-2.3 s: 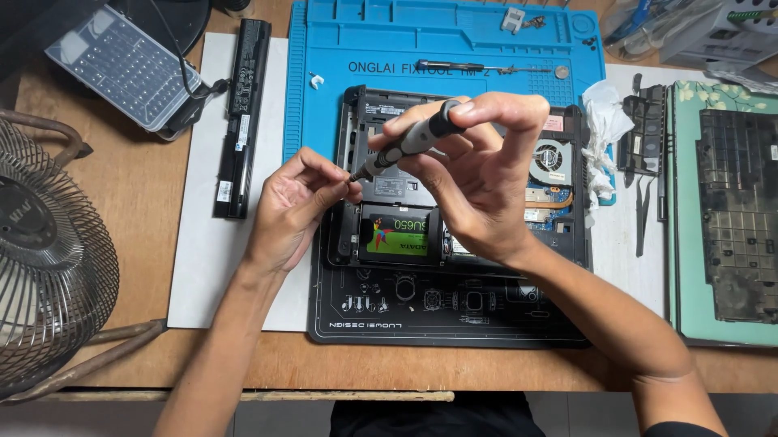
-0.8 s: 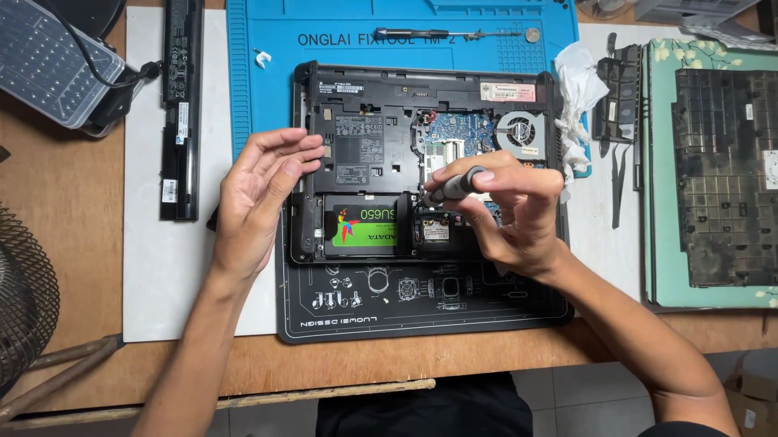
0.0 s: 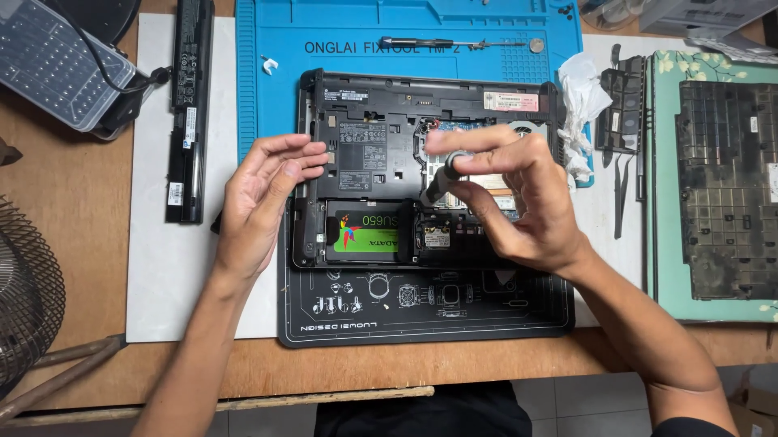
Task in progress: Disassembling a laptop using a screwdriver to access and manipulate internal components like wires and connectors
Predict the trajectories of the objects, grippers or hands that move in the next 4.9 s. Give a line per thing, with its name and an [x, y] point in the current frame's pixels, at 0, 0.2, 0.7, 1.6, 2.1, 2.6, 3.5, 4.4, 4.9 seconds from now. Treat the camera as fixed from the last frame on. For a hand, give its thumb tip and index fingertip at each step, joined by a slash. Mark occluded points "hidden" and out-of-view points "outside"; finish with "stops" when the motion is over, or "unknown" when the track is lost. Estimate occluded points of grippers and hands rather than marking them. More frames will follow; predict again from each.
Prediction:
black and white precision screwdriver: [442, 177] [445, 193] [454, 204] [460, 188] [450, 201] [522, 144] [361, 13] [352, 6] [352, 6]
long black screwdriver with blue cap: [445, 44] [445, 44] [445, 44] [445, 44] [445, 44] [445, 44] [452, 43] [571, 16] [512, 54]
left hand: [296, 163]/[308, 139] [294, 163]/[308, 140] [294, 161]/[310, 144] [294, 161]/[310, 147] [296, 162]/[311, 148] [426, 203]/[436, 149] [315, 54]/[321, 46] [419, 62]/[422, 59] [448, 104]/[455, 83]
right hand: [451, 192]/[476, 171] [452, 200]/[479, 181] [438, 221]/[471, 198] [454, 195]/[481, 179] [444, 218]/[464, 202] [532, 142]/[608, 117] [503, 60]/[476, 27] outside [535, 40]/[544, 26]

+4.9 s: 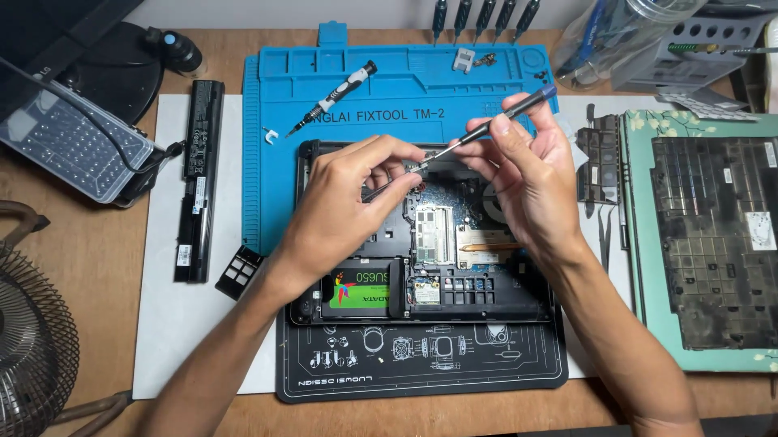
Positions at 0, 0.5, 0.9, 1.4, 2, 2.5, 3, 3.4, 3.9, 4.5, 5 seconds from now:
long black screwdriver with blue cap: [478, 134] [483, 134] [488, 137] [493, 146] [528, 180] [529, 176] [520, 183] [596, 170] [596, 165] [598, 151] [535, 159]
left hand: [420, 181]/[425, 165] [417, 177]/[418, 166] [419, 171]/[408, 170] [425, 166]/[422, 158] [423, 167]/[422, 173] [439, 187]/[444, 165] [429, 174]/[422, 171] [406, 148]/[403, 146] [400, 145]/[400, 148] [389, 129]/[392, 101] [362, 142]/[359, 147]
right hand: [496, 124]/[505, 110] [500, 129]/[517, 113] [502, 140]/[525, 119] [501, 152]/[530, 134] [525, 181]/[575, 171] [530, 176]/[580, 163] [516, 182]/[573, 171] [624, 166]/[690, 164] [629, 158]/[687, 154] [628, 143]/[692, 131] [536, 154]/[603, 124]

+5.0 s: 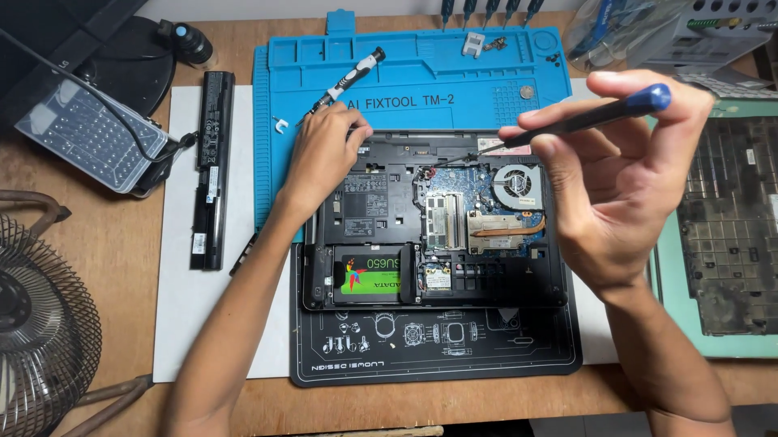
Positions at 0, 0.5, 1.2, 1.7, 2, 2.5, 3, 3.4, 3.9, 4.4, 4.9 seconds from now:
long black screwdriver with blue cap: [541, 131] [510, 171] [534, 257] [516, 281] [494, 263] [477, 208] [462, 173] [470, 171] [459, 170] [485, 153] [553, 143]
black laptop with exposed internals: [433, 220] [426, 219] [431, 215] [436, 223] [434, 223] [429, 226] [428, 230] [425, 235] [425, 238] [435, 244] [435, 244]
left hand: [368, 130]/[366, 136] [368, 120]/[361, 131] [404, 122]/[364, 135] [409, 124]/[367, 137] [407, 124]/[368, 135] [398, 123]/[367, 139] [392, 130]/[363, 151] [393, 136]/[365, 155] [394, 139]/[360, 165] [393, 146]/[378, 145] [432, 182]/[435, 179]
right hand: [543, 130]/[612, 94] [526, 165]/[610, 164] [524, 257]/[504, 240] [508, 278]/[490, 262] [458, 291]/[523, 257] [493, 209]/[556, 218] [489, 180]/[520, 170] [459, 181]/[507, 156] [452, 183]/[493, 160] [500, 157]/[554, 130] [569, 139]/[690, 100]

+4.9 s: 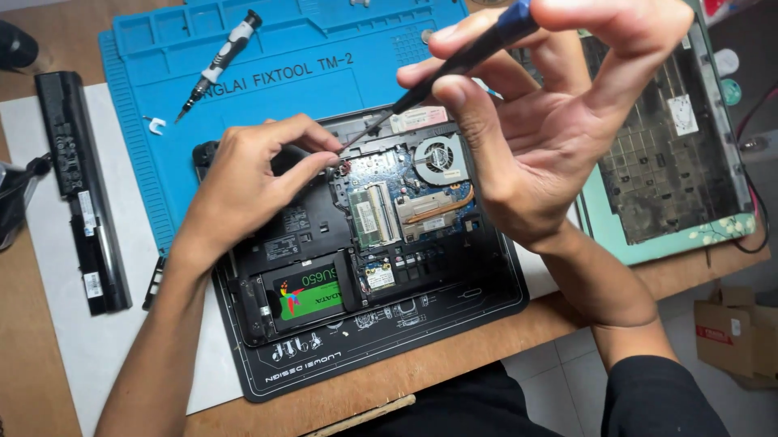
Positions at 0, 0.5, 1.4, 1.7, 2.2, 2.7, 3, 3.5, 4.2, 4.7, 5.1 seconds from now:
long black screwdriver with blue cap: [428, 87] [441, 96] [421, 101] [423, 101] [423, 106] [510, 81] [515, 69] [436, 88] [447, 80] [451, 90] [434, 124]
left hand: [335, 156]/[338, 152] [326, 154]/[330, 151] [374, 186]/[366, 183] [376, 188]/[368, 183] [371, 184]/[362, 183] [351, 173]/[342, 180] [349, 166]/[342, 170] [360, 171]/[354, 170] [371, 185]/[354, 172] [378, 185]/[363, 175] [358, 164]/[354, 161]
right hand: [448, 80]/[551, 7] [441, 96]/[545, 29] [432, 93]/[507, 6] [432, 94]/[514, 4] [423, 104]/[500, 26] [494, 73]/[582, 18] [559, 32]/outside [447, 69]/[542, 1] [458, 41]/outside [454, 45]/outside [446, 99]/[559, 77]

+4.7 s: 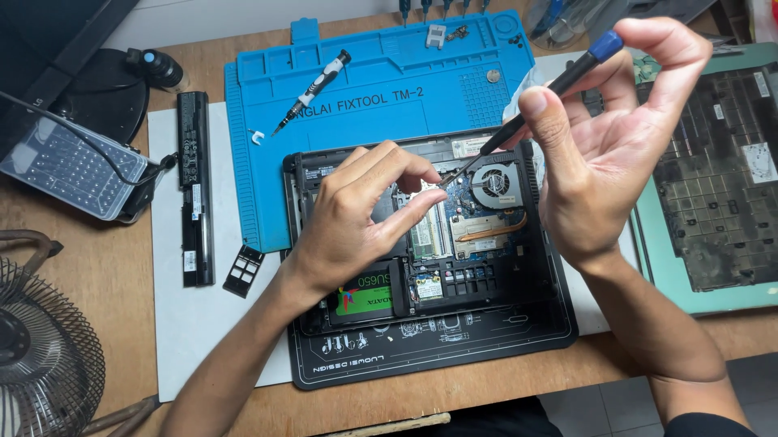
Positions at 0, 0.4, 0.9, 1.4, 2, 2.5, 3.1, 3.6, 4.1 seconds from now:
long black screwdriver with blue cap: [520, 120] [505, 145] [519, 139] [591, 123] [577, 135] [597, 177] [592, 188] [583, 181] [583, 180]
left hand: [445, 198]/[433, 188] [429, 179]/[426, 176] [421, 173]/[426, 170] [413, 160]/[405, 159] [417, 164]/[413, 167] [445, 204]/[443, 162] [442, 199]/[440, 164] [428, 184]/[425, 160] [396, 155]/[393, 146]
right hand: [526, 84]/[624, 42] [517, 126]/[618, 112] [542, 111]/[650, 109] [679, 102]/[703, 83] [642, 113]/[712, 105] [612, 172]/[675, 155] [585, 187]/[670, 176] [594, 188]/[648, 171] [601, 180]/[657, 168]

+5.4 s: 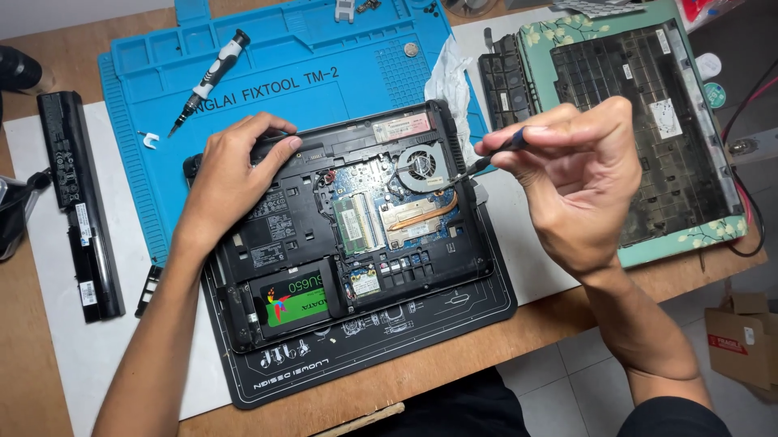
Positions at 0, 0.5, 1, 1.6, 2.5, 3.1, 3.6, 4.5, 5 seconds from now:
long black screwdriver with blue cap: [490, 158] [493, 162] [485, 158] [492, 161] [490, 177] [482, 167] [484, 174] [482, 169] [482, 166]
right hand: [498, 154]/[545, 139] [485, 169]/[550, 141] [500, 155]/[543, 140] [475, 178]/[545, 144] [485, 184]/[542, 170] [507, 155]/[548, 139] [488, 172]/[549, 143] [502, 172]/[548, 142] [496, 167]/[550, 144]

